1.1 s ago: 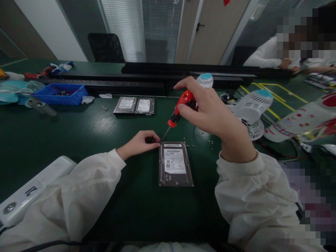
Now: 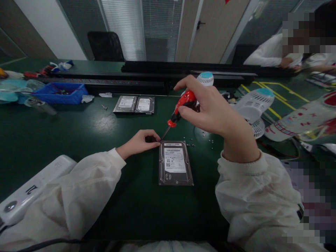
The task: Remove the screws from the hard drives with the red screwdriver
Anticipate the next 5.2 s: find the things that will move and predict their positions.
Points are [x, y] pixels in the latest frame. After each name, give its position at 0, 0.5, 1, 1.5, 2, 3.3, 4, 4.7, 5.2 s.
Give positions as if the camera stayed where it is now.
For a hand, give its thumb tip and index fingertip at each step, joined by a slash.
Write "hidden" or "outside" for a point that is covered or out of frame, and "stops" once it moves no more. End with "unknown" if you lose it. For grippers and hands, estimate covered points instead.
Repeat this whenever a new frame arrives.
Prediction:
right hand: [176, 107]/[174, 94] [174, 103]/[177, 93] [176, 111]/[176, 85] [174, 105]/[178, 95] [173, 107]/[177, 95] [171, 106]/[170, 96] [173, 103]/[176, 95] [173, 109]/[175, 99] [172, 106]/[178, 105]

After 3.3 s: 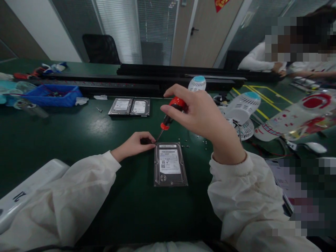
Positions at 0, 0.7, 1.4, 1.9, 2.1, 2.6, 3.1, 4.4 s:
right hand: [164, 109]/[164, 99] [166, 106]/[169, 98] [167, 112]/[168, 102] [165, 109]/[171, 108] [169, 112]/[167, 104] [167, 109]/[170, 106] [162, 105]/[173, 102] [171, 113]/[169, 101]

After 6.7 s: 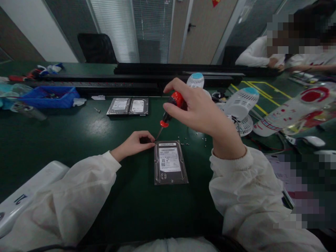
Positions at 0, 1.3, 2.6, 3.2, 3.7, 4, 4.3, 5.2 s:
right hand: [165, 106]/[165, 98] [170, 110]/[172, 102] [164, 104]/[174, 101] [168, 113]/[171, 98] [168, 113]/[170, 100] [174, 116]/[170, 100] [166, 108]/[174, 104] [172, 109]/[170, 96]

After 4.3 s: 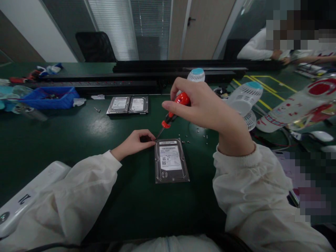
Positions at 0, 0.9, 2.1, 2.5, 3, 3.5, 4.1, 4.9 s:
right hand: [165, 105]/[173, 101] [171, 107]/[169, 93] [169, 107]/[170, 90] [170, 107]/[168, 98] [168, 108]/[167, 96] [167, 104]/[175, 100] [172, 114]/[169, 94] [170, 108]/[169, 91]

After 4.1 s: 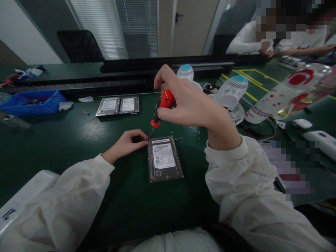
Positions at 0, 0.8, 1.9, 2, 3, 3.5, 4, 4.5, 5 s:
right hand: [159, 111]/[155, 91] [157, 105]/[155, 89] [151, 103]/[155, 89] [150, 102]/[156, 90] [159, 110]/[156, 92] [162, 111]/[158, 96] [162, 115]/[159, 97] [159, 109]/[164, 96] [164, 108]/[166, 96]

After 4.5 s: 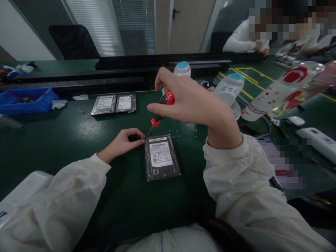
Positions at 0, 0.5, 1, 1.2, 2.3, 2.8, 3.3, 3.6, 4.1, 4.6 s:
red and black screwdriver: [160, 114] [160, 113] [174, 103] [186, 100] [162, 114] [162, 113] [164, 109] [166, 109] [200, 90] [234, 137]
right hand: [155, 107]/[160, 93] [160, 106]/[161, 93] [174, 94]/[178, 80] [182, 91]/[192, 74] [160, 107]/[159, 96] [159, 106]/[157, 96] [163, 96]/[166, 90] [165, 94]/[168, 88] [204, 69]/[214, 60] [243, 136]/[255, 139]

